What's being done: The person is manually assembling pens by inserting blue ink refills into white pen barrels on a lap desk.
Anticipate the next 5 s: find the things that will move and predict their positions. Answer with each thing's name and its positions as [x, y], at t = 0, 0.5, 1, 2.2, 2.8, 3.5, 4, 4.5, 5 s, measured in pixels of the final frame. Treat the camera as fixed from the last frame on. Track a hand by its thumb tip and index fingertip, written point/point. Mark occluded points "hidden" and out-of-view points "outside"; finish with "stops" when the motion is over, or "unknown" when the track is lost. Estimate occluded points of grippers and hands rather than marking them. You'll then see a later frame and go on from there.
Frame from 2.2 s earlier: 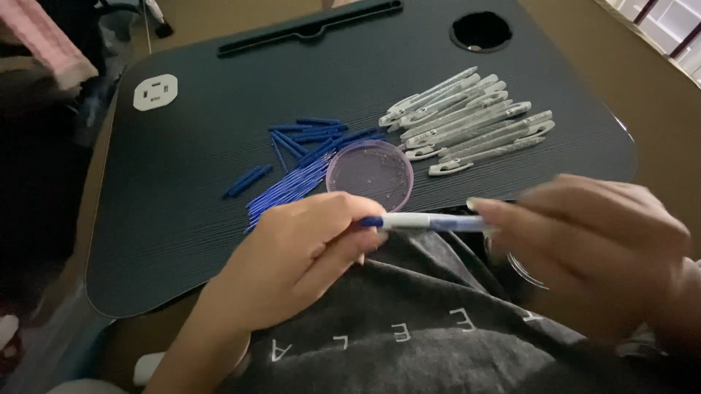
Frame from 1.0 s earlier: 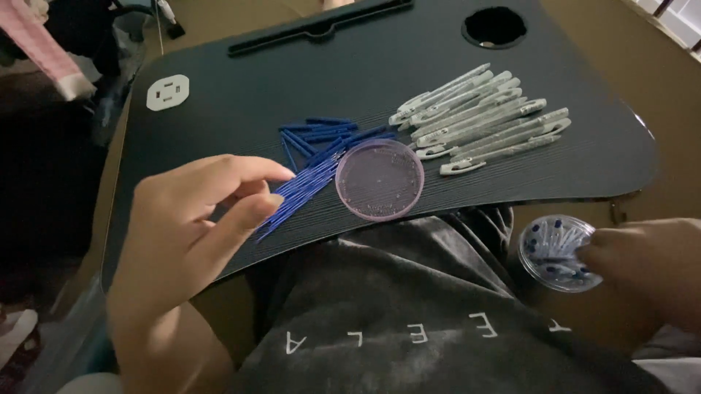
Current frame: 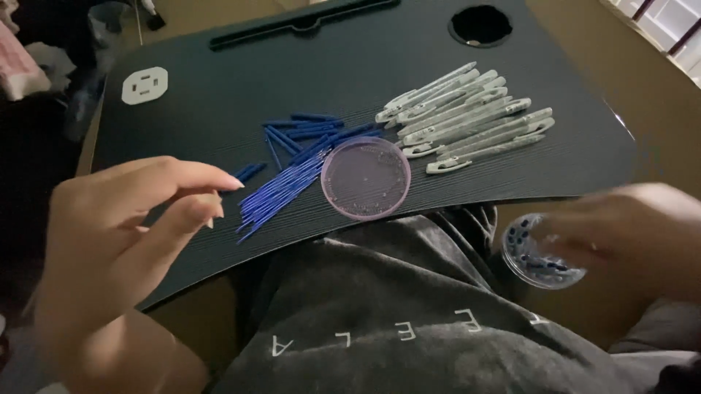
white pen barrel with clip: [485, 153] [486, 153] [512, 124] [504, 124] [500, 125] [468, 143] [475, 142] [476, 137] [461, 155]
left hand: [220, 200]/[227, 188] [262, 200]/[258, 194] [318, 179]/[324, 173] [358, 200]/[366, 198] [360, 204]/[370, 195] [392, 202]/[399, 186] [365, 187]/[366, 177] [370, 188]/[371, 183] [357, 174]/[358, 167]
right hand: [559, 250]/[545, 237] [534, 176]/[512, 142] [515, 129]/[518, 129] [494, 148]/[503, 134] [493, 150]/[499, 135] [485, 156]/[485, 143] [486, 153]/[486, 141] [488, 150]/[486, 138] [480, 154]/[477, 151]

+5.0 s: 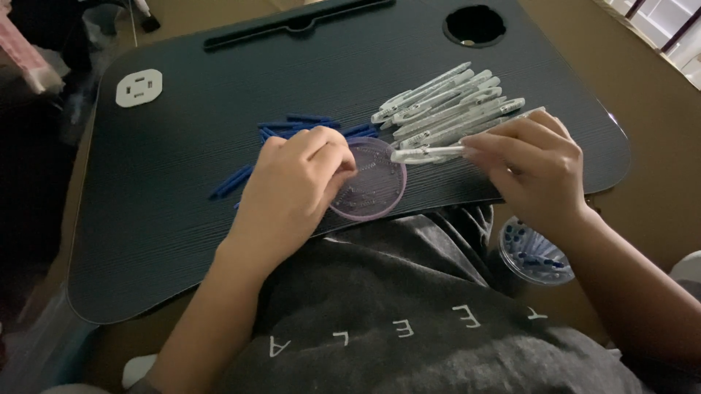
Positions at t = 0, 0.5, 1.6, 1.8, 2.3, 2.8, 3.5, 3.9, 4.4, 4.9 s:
white pen barrel with clip: [451, 152] [440, 171] [497, 125] [465, 149] [441, 171] [440, 173] [483, 124] [498, 128] [452, 156] [445, 165]
thin blue ink refill: hidden hidden [287, 201] [287, 184] [340, 190] [353, 189] [474, 54] hidden hidden hidden
blue pen plunger: [229, 182] [229, 182] [229, 182] [229, 182] [229, 182] [229, 182] [229, 182] [229, 180] [283, 149] [358, 173]
small metal spring: [365, 167] [378, 184] hidden hidden hidden hidden hidden hidden hidden hidden
left hand: [351, 173]/[352, 165] [370, 186]/[372, 178] [277, 203]/[276, 205] [278, 195]/[281, 189] [332, 198]/[334, 199] [340, 199]/[343, 203] [290, 164]/[281, 115] [222, 185]/[220, 180] [285, 159]/[290, 147] [335, 190]/[345, 169]
right hand: [473, 152]/[470, 149] [461, 167]/[456, 163] [481, 154]/[491, 144] [478, 155]/[475, 147] [460, 174]/[459, 164] [461, 174]/[459, 167] [479, 154]/[484, 143] [483, 155]/[495, 150] [471, 162]/[468, 155] [463, 170]/[459, 159]

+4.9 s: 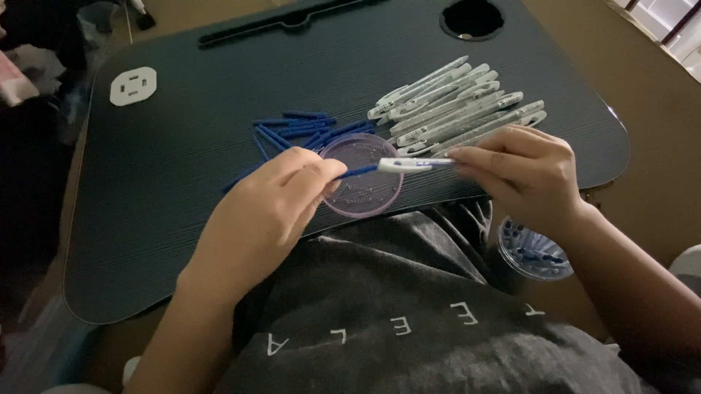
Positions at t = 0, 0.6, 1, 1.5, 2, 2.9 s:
white pen barrel with clip: [440, 163] [437, 162] [433, 169] [434, 192] [469, 225] hidden
blue pen plunger: [353, 173] [353, 174] [364, 178] [371, 194] [402, 220] hidden
left hand: [330, 190]/[340, 168] [328, 188]/[340, 169] [332, 193]/[346, 171] [353, 211]/[365, 191] [373, 227]/[376, 199] [341, 218]/[341, 182]
right hand: [459, 168]/[454, 157] [459, 167]/[454, 156] [454, 170]/[452, 163] [467, 193]/[459, 186] [549, 254]/[536, 231] [564, 262]/[552, 254]

